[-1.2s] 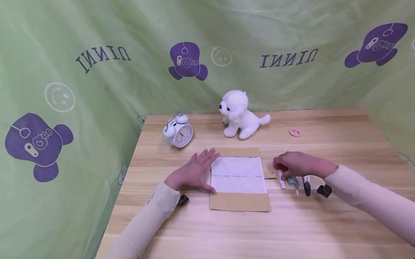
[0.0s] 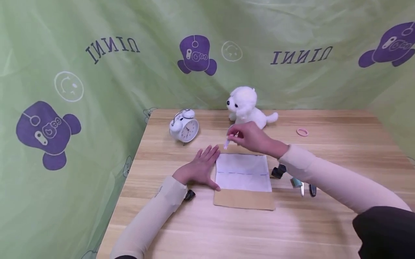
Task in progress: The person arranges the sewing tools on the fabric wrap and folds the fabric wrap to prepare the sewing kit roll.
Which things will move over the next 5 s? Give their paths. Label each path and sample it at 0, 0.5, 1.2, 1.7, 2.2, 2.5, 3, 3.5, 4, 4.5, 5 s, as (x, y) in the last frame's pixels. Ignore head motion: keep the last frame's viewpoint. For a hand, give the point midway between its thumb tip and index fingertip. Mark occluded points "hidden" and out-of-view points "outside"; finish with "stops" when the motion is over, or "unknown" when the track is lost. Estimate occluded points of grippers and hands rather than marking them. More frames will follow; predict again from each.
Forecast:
small pink and white needle case: (227, 142) (222, 158) (221, 166) (221, 169) (222, 171) (223, 174) stops
teal thread spool: (296, 183) (296, 183) (296, 183) (296, 183) (296, 183) (296, 183) (296, 183) (298, 182) (298, 180) (274, 156) (243, 150)
right hand: (229, 139) (220, 154) (220, 162) (221, 165) (221, 164) (243, 137) (301, 146) (297, 180) (297, 179) (274, 155) (243, 148)

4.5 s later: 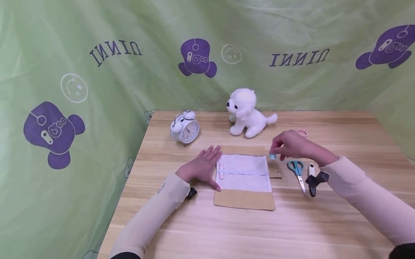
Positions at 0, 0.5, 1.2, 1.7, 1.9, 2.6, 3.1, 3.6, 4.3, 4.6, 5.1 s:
teal thread spool: (273, 155) (243, 150) (235, 165) (232, 166) (231, 166) (230, 167) stops
right hand: (273, 155) (242, 148) (236, 162) (232, 163) (232, 163) (231, 166) stops

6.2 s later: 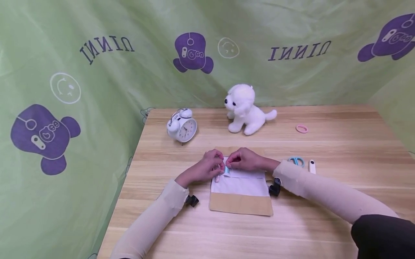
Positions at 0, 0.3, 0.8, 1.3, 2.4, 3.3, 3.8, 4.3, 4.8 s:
teal-handled scissors: (298, 168) (298, 168) (298, 168) (298, 168) (299, 175) (286, 162) (273, 140) (235, 151) (234, 154)
right hand: (228, 168) (231, 167) (231, 169) (232, 170) (294, 162) (290, 150) (275, 129) (233, 140) (230, 144)

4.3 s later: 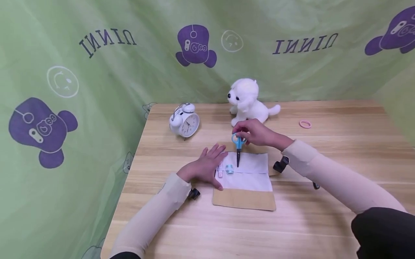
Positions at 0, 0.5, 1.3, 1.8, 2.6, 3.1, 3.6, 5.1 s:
teal-handled scissors: (239, 147) (237, 149) (240, 163) (240, 169) stops
white thread snips with black cap: (317, 171) (317, 171) (317, 171) (317, 171) (317, 171) (317, 171) (317, 171) (255, 152)
right hand: (236, 136) (233, 140) (238, 150) (236, 157) (238, 157) (248, 149) unknown

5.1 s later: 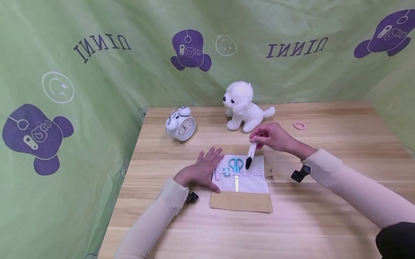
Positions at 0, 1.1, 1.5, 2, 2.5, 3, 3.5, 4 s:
white thread snips with black cap: (251, 154) (245, 167) (245, 173) (244, 177) stops
right hand: (253, 141) (244, 152) (243, 157) (243, 161) (243, 163) (244, 164) (263, 133) (283, 127)

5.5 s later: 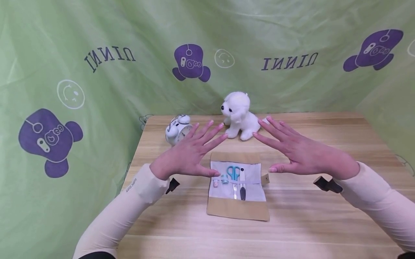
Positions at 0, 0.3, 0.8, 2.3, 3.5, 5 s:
tan fabric wrap with white lining: (237, 186) (237, 186) (236, 185) (243, 187) (243, 181) (243, 179)
left hand: (222, 155) (223, 155) (235, 167) (216, 202) (215, 201) (221, 194)
right hand: (264, 154) (265, 154) (235, 210) (277, 209) (276, 200) (271, 191)

